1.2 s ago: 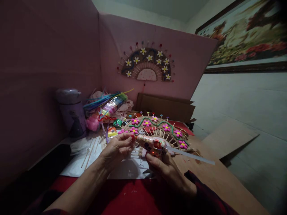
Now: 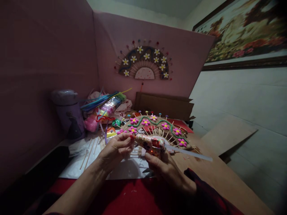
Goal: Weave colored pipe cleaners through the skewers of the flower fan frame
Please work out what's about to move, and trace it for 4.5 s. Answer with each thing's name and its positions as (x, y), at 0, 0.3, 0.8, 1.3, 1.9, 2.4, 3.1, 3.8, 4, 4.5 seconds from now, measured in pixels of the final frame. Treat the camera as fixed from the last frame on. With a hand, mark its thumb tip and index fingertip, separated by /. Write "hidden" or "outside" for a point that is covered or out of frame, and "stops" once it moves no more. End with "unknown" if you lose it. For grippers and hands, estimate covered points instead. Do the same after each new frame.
right hand: (147, 153)/(141, 149) (147, 153)/(140, 150) (147, 152)/(140, 149) (146, 153)/(140, 146) (147, 153)/(142, 152) (147, 153)/(140, 147) (146, 153)/(141, 152) (146, 152)/(144, 156) (146, 152)/(145, 158) (146, 152)/(144, 154)

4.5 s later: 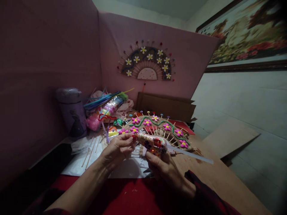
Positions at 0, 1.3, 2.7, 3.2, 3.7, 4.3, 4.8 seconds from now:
right hand: (148, 151)/(145, 154) (149, 152)/(143, 150) (148, 154)/(146, 159) (148, 153)/(151, 166) (148, 148)/(150, 165) (150, 148)/(146, 158) (151, 148)/(147, 158)

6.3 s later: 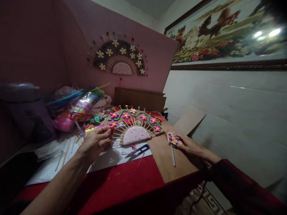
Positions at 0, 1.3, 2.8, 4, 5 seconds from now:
small red pipe cleaner coil: (112, 127) (89, 128) stops
left hand: (114, 131)/(113, 129) (88, 128)/(89, 127) (92, 131)/(90, 130) (90, 130)/(89, 129) (92, 131)/(92, 130)
right hand: (177, 144)/(175, 137) (116, 139)/(115, 138) (119, 137)/(117, 136) (118, 136)/(117, 135) (117, 136)/(116, 136)

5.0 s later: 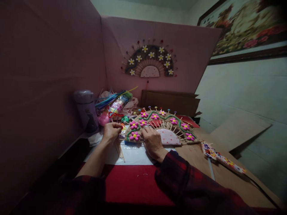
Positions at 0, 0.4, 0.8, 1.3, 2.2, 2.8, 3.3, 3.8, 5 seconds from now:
right hand: (144, 135)/(142, 135) (144, 134)/(142, 134) (144, 135)/(142, 134) (144, 134)/(142, 134) (145, 135)/(142, 135) (140, 132)/(140, 135) (164, 213)/outside unknown

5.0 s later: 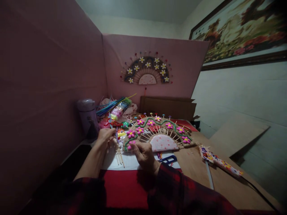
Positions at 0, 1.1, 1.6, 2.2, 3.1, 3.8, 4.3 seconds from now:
light blue pipe cleaner: hidden (154, 123) (146, 139) (149, 150) (154, 144) (153, 141) (152, 140)
right hand: (132, 145)/(131, 153) (146, 126)/(144, 130) (137, 139)/(136, 140) (138, 141)/(137, 144) (138, 140)/(139, 143) stops

